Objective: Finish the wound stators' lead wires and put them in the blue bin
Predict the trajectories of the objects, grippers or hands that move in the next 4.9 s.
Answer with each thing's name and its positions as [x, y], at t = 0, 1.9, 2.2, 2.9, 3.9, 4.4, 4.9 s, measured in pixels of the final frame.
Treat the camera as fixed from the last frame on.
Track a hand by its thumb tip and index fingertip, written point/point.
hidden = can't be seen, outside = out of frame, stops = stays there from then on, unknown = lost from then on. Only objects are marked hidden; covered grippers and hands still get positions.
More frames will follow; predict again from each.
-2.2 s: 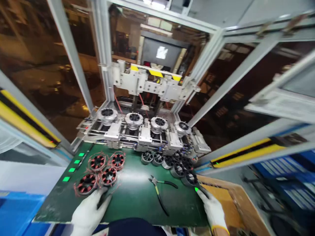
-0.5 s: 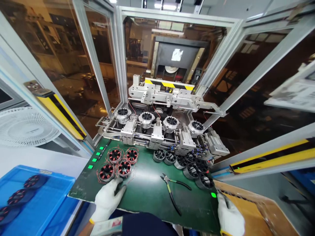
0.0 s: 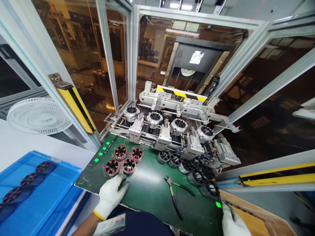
copper-wound stator: [129, 167] [139, 185] [141, 182] [140, 183] [134, 188] [136, 191] [140, 187]
left hand: [125, 182]/[124, 178] [141, 188]/[141, 182] [144, 194]/[140, 188] [140, 202]/[141, 189] [140, 203]/[135, 196] [143, 200]/[148, 195] [143, 199]/[146, 195]

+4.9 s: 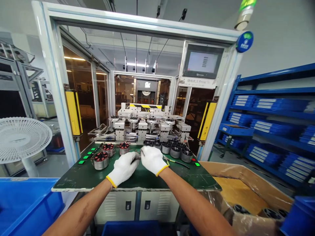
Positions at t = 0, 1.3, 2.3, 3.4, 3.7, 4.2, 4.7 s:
copper-wound stator: [133, 160] [129, 166] [129, 166] [132, 169] [130, 168] stops
left hand: [138, 160]/[140, 160] [126, 172]/[131, 164] [130, 161]/[131, 160] [130, 162]/[130, 161] [129, 156]/[127, 158] [121, 155]/[118, 159] [127, 154]/[125, 148]
right hand: [144, 153]/[144, 155] [152, 155]/[152, 161] [168, 157]/[167, 153] [143, 156]/[139, 156] [145, 150]/[141, 144] [144, 168]/[142, 164] [125, 187]/[121, 178]

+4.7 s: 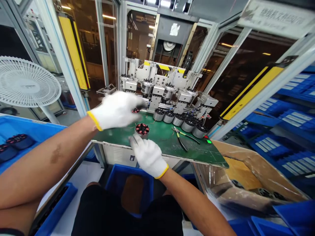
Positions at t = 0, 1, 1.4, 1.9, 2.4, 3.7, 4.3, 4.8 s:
left hand: [140, 117]/[139, 111] [148, 137]/[151, 130] [152, 135]/[149, 130] [152, 133]/[149, 130] [144, 145]/[149, 146] unknown
right hand: [136, 147]/[131, 139] [154, 138]/[153, 141] [144, 149]/[140, 153] [159, 133]/[156, 128] [163, 139]/[162, 139] [150, 146]/[150, 146] [152, 150]/[151, 147] [158, 129]/[152, 121]

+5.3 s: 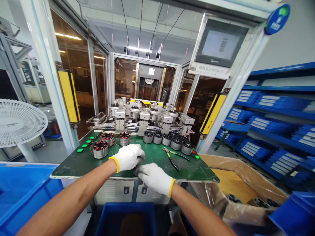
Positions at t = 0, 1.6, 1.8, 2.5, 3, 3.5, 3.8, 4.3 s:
left hand: [139, 160]/[141, 161] [139, 166]/[139, 147] [138, 162]/[139, 148] [136, 166]/[138, 150] [136, 167]/[138, 150] [131, 170]/[140, 154] [133, 170]/[140, 154] [146, 163]/[134, 156]
right hand: [143, 172]/[139, 176] [128, 211]/[118, 197] [141, 162]/[140, 152] [142, 164]/[142, 162] [143, 167]/[140, 165] [135, 174]/[131, 182] [134, 199]/[130, 210] [176, 184]/[171, 188]

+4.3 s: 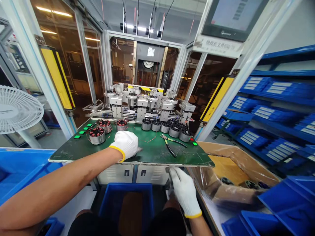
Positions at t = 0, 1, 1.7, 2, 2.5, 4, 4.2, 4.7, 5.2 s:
left hand: [143, 147]/[131, 141] [133, 152]/[139, 141] [141, 145]/[139, 141] [135, 139]/[137, 137] [136, 149]/[138, 138] [138, 147]/[142, 139] [130, 135]/[130, 127] [135, 158]/[136, 159] [137, 142]/[141, 141]
right hand: [172, 167]/[168, 171] [151, 152]/[150, 154] [132, 127]/[131, 127] [139, 161]/[134, 155] [143, 154]/[142, 152] [145, 149]/[143, 148] [146, 150]/[143, 147] [146, 148]/[143, 146] [145, 153]/[144, 154]

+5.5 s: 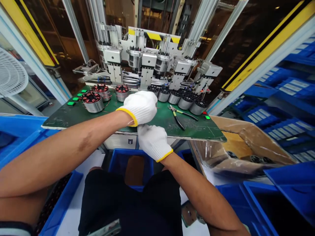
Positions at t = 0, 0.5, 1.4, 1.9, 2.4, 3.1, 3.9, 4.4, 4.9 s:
left hand: [151, 106]/[151, 106] [137, 121]/[141, 118] [146, 117]/[145, 117] [144, 121]/[144, 117] [144, 122]/[144, 116] [143, 125]/[142, 102] [143, 123]/[142, 107] [143, 124]/[143, 107] [136, 124]/[143, 110]
right hand: [146, 131]/[145, 129] [146, 133]/[145, 131] [145, 133]/[146, 134] [160, 120]/[155, 115] [169, 110]/[165, 106] [132, 153]/[125, 135] [151, 114]/[146, 122] [150, 112]/[146, 126] [139, 123]/[136, 131]

